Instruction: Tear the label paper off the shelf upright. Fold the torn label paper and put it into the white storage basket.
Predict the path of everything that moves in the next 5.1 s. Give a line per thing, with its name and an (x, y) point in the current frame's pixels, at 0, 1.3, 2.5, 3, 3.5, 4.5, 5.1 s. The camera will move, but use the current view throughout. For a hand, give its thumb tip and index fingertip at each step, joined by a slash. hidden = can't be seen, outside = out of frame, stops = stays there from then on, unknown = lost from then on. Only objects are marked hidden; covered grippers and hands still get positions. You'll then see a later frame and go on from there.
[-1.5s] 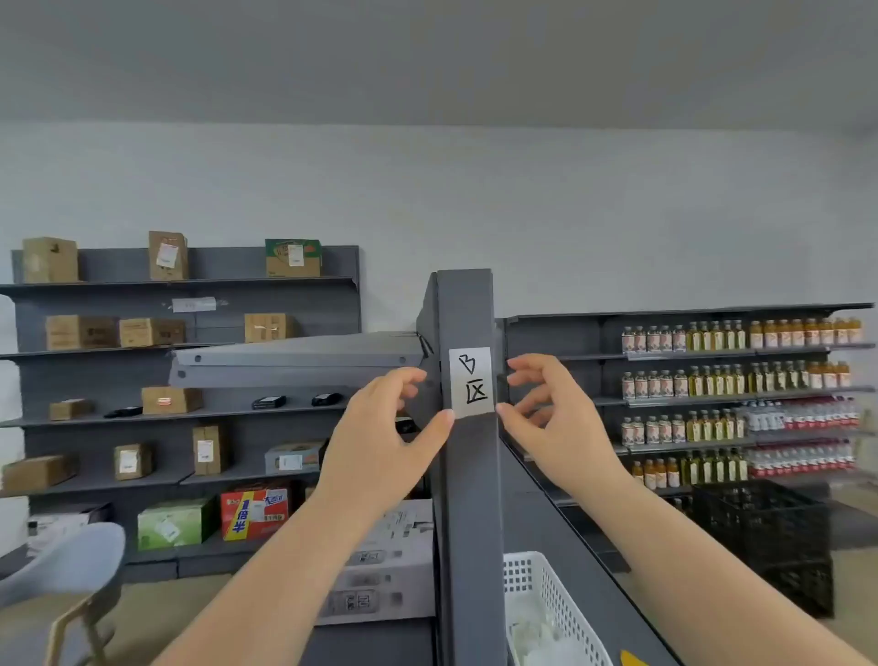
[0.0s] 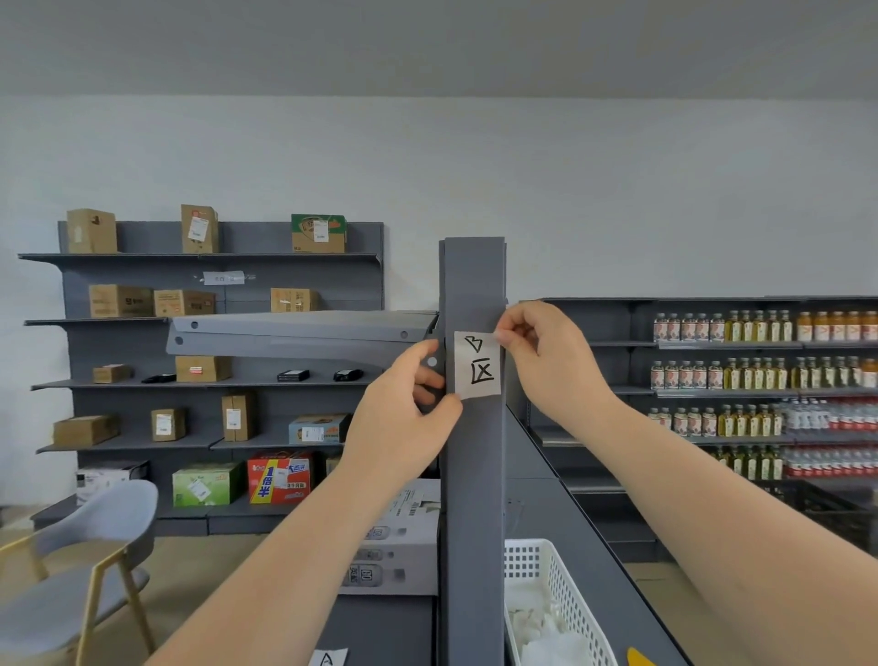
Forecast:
white label marked B: (477, 364) (573, 520) (621, 567) (623, 558) (602, 560) hidden hidden
left hand: (456, 393)/(439, 332) (544, 516)/(561, 494) (609, 552)/(610, 546) (609, 548)/(606, 544) (588, 548)/(584, 545) (570, 636)/(588, 609) (583, 653)/(595, 621)
right hand: (503, 328)/(499, 337) (599, 504)/(594, 508) (647, 568)/(632, 561) (641, 563)/(620, 559) (609, 558)/(592, 555) (576, 632)/(566, 632) outside

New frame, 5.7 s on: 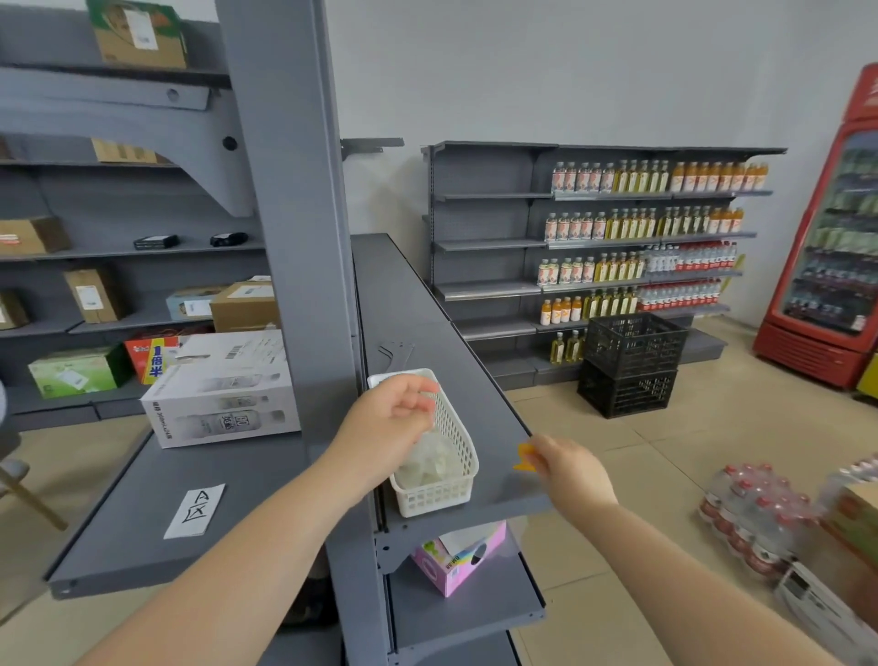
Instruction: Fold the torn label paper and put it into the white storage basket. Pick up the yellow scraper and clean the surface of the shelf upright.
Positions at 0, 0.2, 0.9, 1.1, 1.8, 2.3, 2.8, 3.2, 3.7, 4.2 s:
yellow plastic scraper: (527, 457) (513, 324) outside outside outside (201, 63) (217, 43) (320, 129) (460, 362) (501, 464)
left hand: (431, 414)/(447, 388) (428, 374)/(443, 326) (284, 235)/(199, 3) (289, 240)/(198, 15) (283, 248)/(196, 28) (284, 248)/(203, 31) (284, 245)/(203, 31) (298, 281)/(225, 91) (440, 432)/(423, 333) (462, 484)/(448, 415)
right hand: (533, 453)/(535, 458) (543, 325)/(539, 334) outside outside outside/(277, 12) (305, 91)/(288, 102) (309, 63)/(284, 72) (401, 141)/(390, 150) (490, 374)/(481, 360) (519, 486)/(506, 468)

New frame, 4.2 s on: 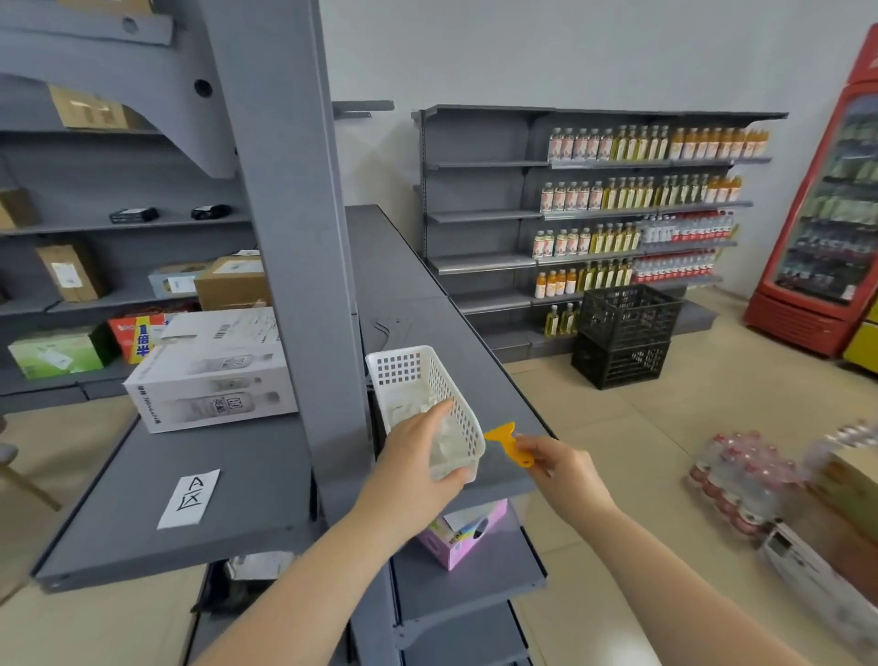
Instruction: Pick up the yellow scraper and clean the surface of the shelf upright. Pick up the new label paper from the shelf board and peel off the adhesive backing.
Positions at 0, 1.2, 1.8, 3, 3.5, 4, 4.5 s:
yellow plastic scraper: (510, 444) (498, 456) stops
white label marked A: (189, 499) (189, 499) (189, 499) (193, 521) (196, 427) (292, 354) (307, 351)
left hand: (472, 467)/(455, 394) (215, 556)/(193, 492) (88, 586)/(81, 554) (171, 554)/(184, 551) (172, 443)/(185, 436) (280, 367)/(295, 372) (294, 367)/(314, 370)
right hand: (528, 465)/(513, 447) (268, 543)/(243, 500) (166, 554)/(171, 503) (200, 550)/(182, 528) (169, 449)/(164, 432) (290, 367)/(287, 361) (301, 363)/(298, 361)

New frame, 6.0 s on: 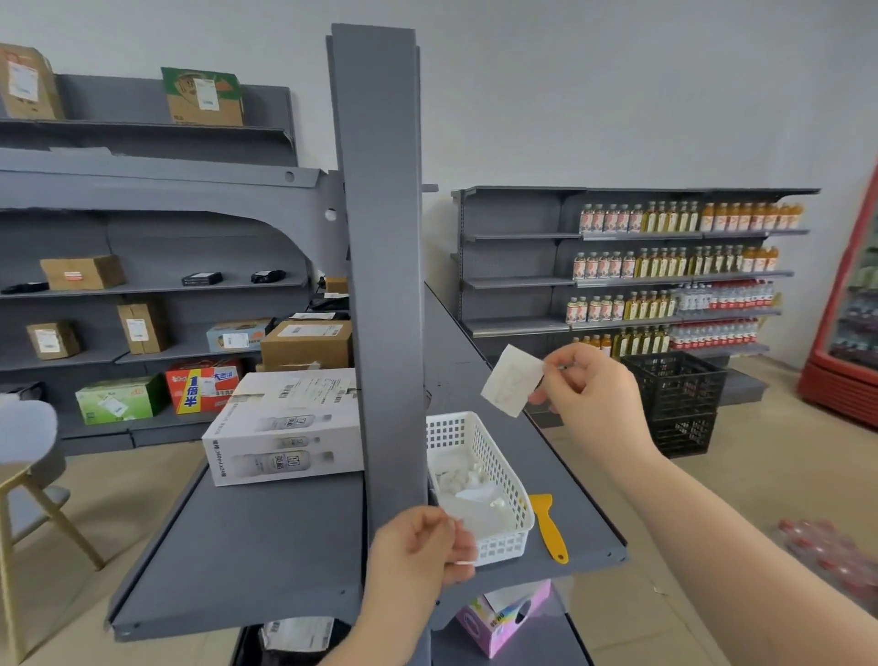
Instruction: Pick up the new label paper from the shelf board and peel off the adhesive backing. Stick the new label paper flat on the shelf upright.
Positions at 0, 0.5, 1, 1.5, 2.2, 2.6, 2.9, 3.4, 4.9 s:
white label marked A: (513, 380) (544, 409) (516, 370) (448, 257) (374, 217) (376, 199) (380, 206) (381, 195) (380, 197)
label backing paper: (475, 529) (484, 480) hidden hidden hidden hidden hidden hidden hidden
left hand: (444, 525)/(459, 528) (475, 487)/(482, 465) (480, 394)/(510, 413) (410, 226)/(426, 249) (332, 180)/(341, 193) (339, 160)/(340, 174) (353, 173)/(347, 195) (351, 159)/(346, 186) (379, 219)/(337, 155)
right hand: (549, 367)/(544, 371) (570, 411)/(567, 414) (552, 399)/(540, 395) (492, 296)/(481, 287) (396, 181)/(404, 199) (405, 168)/(407, 189) (399, 168)/(409, 193) (398, 158)/(411, 183) (371, 251)/(419, 233)

